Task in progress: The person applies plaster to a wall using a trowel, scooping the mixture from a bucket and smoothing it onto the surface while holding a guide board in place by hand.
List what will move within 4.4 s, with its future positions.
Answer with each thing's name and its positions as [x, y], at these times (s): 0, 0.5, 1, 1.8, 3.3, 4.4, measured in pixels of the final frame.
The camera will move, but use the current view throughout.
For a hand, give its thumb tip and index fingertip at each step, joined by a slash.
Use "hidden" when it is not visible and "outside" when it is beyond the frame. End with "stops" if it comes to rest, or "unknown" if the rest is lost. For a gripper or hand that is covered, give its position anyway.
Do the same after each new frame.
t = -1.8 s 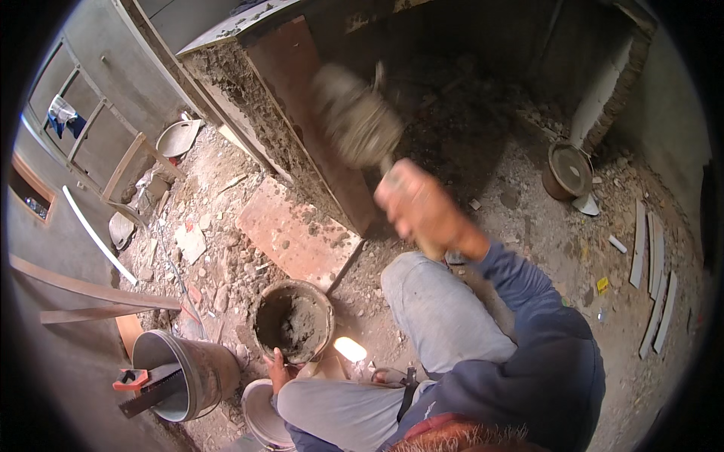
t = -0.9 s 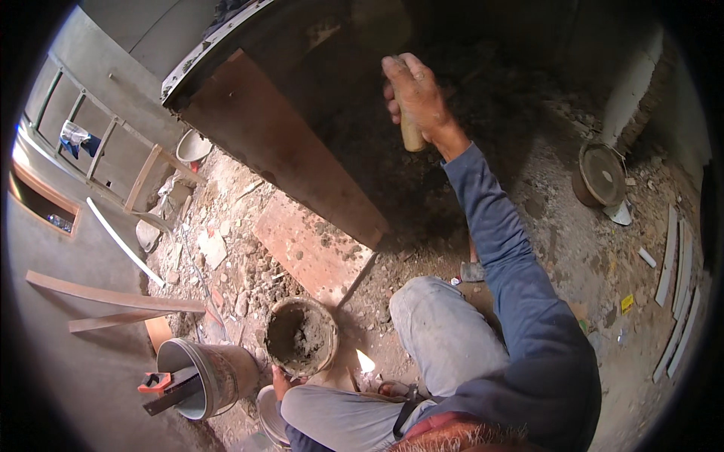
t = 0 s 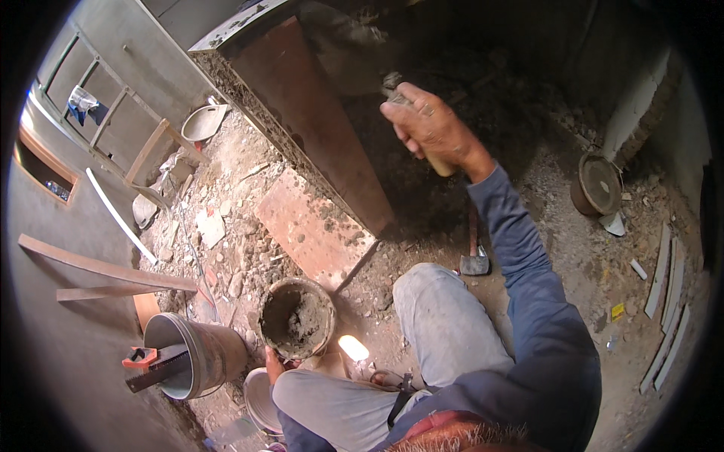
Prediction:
steel trowel with wooden handle: [382, 79] [310, 267] [341, 189] [418, 24] [372, 77] [450, 68]
left hand: [266, 347]/[280, 343] [269, 343]/[281, 339] [272, 343]/[270, 339] [277, 352]/[266, 348] [272, 345]/[266, 342] [278, 352]/[272, 348]
right hand: [385, 107]/[398, 118] [343, 287]/[341, 269] [377, 216]/[386, 202] [431, 34]/[445, 43] [384, 65]/[383, 105] [455, 78]/[450, 95]

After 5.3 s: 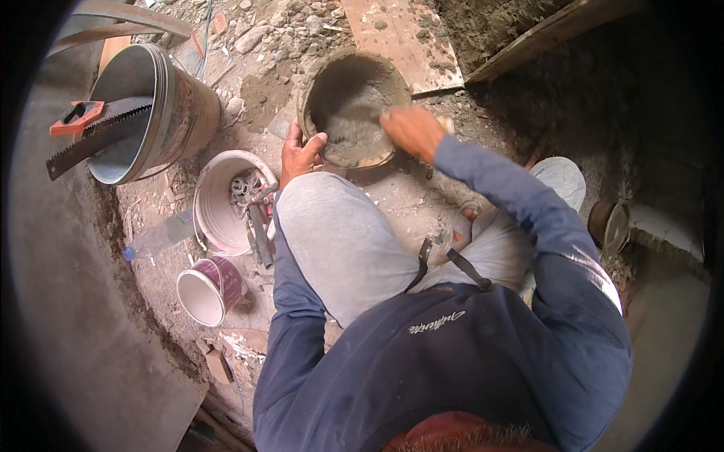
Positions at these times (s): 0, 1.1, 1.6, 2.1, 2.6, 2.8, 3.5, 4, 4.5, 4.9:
steel trowel with wooden handle: [379, 115] [382, 88] outside outside [381, 126] [380, 136] outside outside [381, 126] [402, 107]
small mortar-coated plaster bucket: [354, 110] [331, 106] [330, 116] [341, 107] [358, 110] [357, 107] [336, 106] [341, 101] [362, 105] [358, 101]
left hand: [324, 135]/[311, 111] [299, 137]/[293, 127] [290, 146]/[282, 142] [296, 122]/[288, 114] [334, 135]/[317, 111] [336, 134]/[319, 106] [295, 135]/[287, 123] [297, 122]/[294, 110] [338, 136]/[320, 112] [323, 127]/[315, 110]
right hand: [391, 121]/[395, 123] [389, 106]/[394, 98] outside [428, 4]/[434, 9] [395, 141]/[396, 128] [390, 150]/[392, 134] outside/[331, 5] outside [391, 138]/[392, 130] [407, 129]/[412, 106]

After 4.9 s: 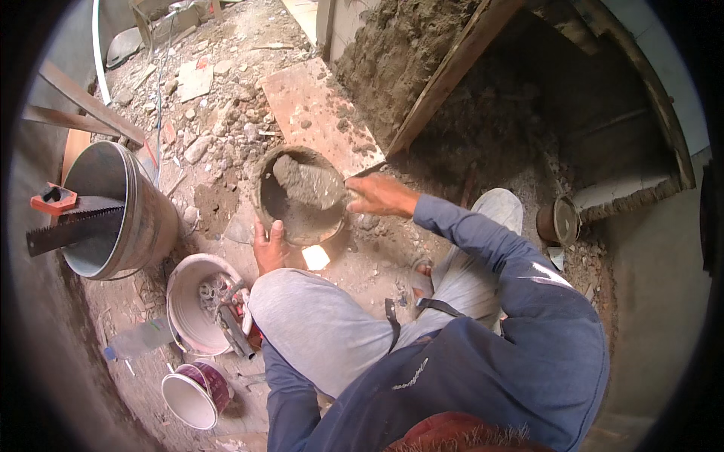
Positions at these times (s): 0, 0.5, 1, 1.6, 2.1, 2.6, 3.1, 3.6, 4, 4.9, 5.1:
steel trowel with wooden handle: [337, 191] [346, 72] [363, 134] [326, 224] [345, 196] [378, 167] [418, 116] [418, 78] [424, 107] [344, 178] [339, 197]
small mortar-coated plaster bucket: [300, 195] [289, 197] [294, 194] [307, 198] [285, 198] [290, 197] [288, 200] [284, 199] [290, 198] [311, 204] [309, 203]
left hand: [276, 223]/[266, 211] [267, 221]/[256, 210] [281, 227]/[262, 208] [302, 242]/[278, 214] [277, 237]/[258, 218] [279, 234]/[257, 214] [280, 236]/[259, 215] [276, 237]/[257, 218] [279, 237]/[260, 216] [301, 244]/[283, 215] [304, 245]/[285, 214]
right hand: [346, 208]/[345, 188] [373, 63]/[367, 74] [377, 140]/[371, 123] [339, 236]/[332, 223] [374, 195]/[367, 204] [387, 167]/[391, 172] [418, 121]/[428, 128] [424, 95]/[436, 90] [436, 108]/[437, 119] [346, 192]/[347, 191] [349, 205]/[350, 204]

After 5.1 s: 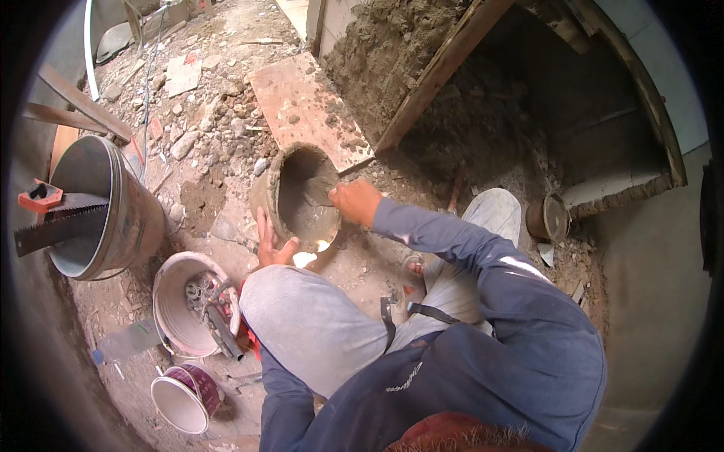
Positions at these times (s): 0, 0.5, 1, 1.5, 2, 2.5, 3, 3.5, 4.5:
steel trowel with wooden handle: [329, 193] [317, 219] [352, 152] [384, 118] [461, 36] outside outside [304, 163] [309, 227]
small mortar-coated plaster bucket: [299, 199] [294, 195] [280, 195] [283, 195] [283, 197] [275, 197] [273, 192] [295, 197] [295, 197]
left hand: [294, 242]/[274, 210] [292, 242]/[266, 213] [273, 238]/[251, 215] [275, 236]/[254, 212] [276, 240]/[257, 218] [272, 239]/[252, 218] [257, 227]/[238, 212] [271, 225]/[255, 203] [283, 241]/[260, 214]
right hand: [340, 201]/[341, 201] [329, 234]/[326, 224] [381, 144]/[373, 155] [391, 117]/[403, 120] [468, 36]/[484, 48] [403, 17]/[413, 20] outside [318, 181]/[316, 175] [326, 242]/[318, 227]

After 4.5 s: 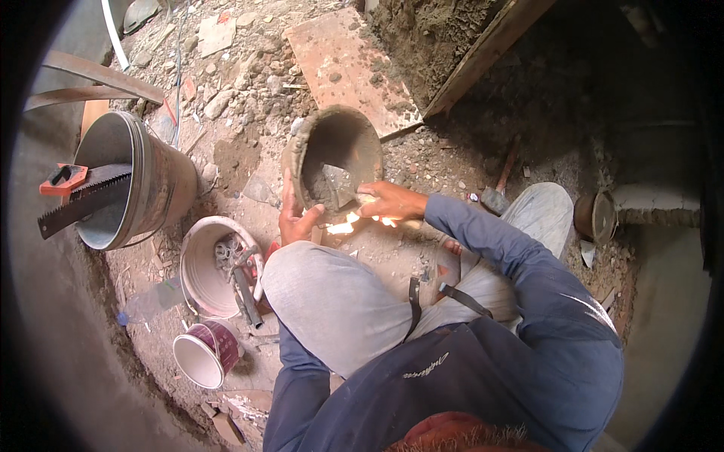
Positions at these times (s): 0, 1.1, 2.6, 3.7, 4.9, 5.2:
steel trowel with wooden handle: [348, 194] [359, 15] [340, 176] outside [345, 138] [327, 159]
small mortar-coated plaster bucket: [335, 162] [311, 159] [314, 153] [298, 141] [316, 137] [313, 133]
left hand: [318, 208]/[297, 177] [289, 199]/[271, 186] [306, 188]/[280, 155] [283, 182]/[266, 171] [307, 173]/[282, 145] [305, 172]/[279, 148]
right hand: [364, 213]/[358, 195] [354, 10]/[354, 18] [351, 189]/[348, 168] outside [359, 149]/[359, 144] [335, 173]/[334, 161]

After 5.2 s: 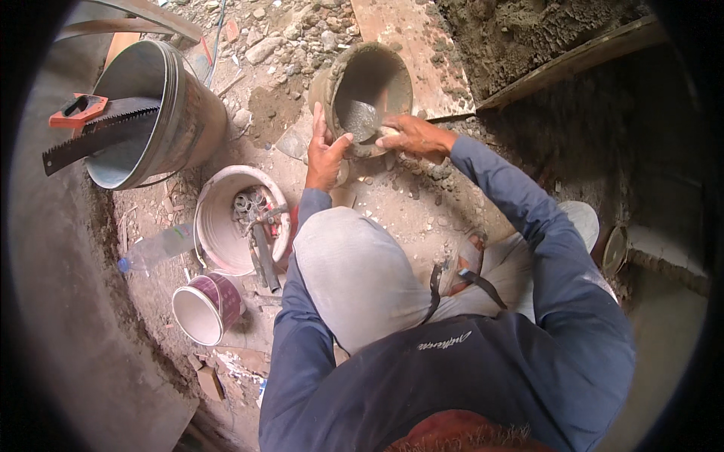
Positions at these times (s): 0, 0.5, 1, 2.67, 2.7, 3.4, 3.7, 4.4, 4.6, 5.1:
steel trowel with wooden handle: [373, 128] [358, 26] outside [408, 68] [409, 62] outside [400, 96] [388, 68] [391, 105] [382, 95]
small mortar-coated plaster bucket: [364, 98] [343, 93] [343, 91] [337, 102] [342, 102] [331, 101] [343, 100] [358, 109] [355, 114] [320, 104]
left hand: [350, 137]/[324, 107] [327, 129]/[307, 114] [322, 129]/[304, 111] [318, 140]/[297, 124] [321, 140]/[301, 123] [319, 137]/[298, 115] [321, 148]/[306, 116] [337, 155]/[313, 120] [338, 160]/[316, 117] [311, 146]/[285, 124]
right hand: [380, 144]/[378, 132] [375, 35]/[375, 37] outside [416, 91]/[414, 74] [415, 86]/[414, 69] outside [423, 106]/[423, 94] [398, 91]/[401, 89] [404, 125]/[404, 114] [395, 114]/[399, 102]

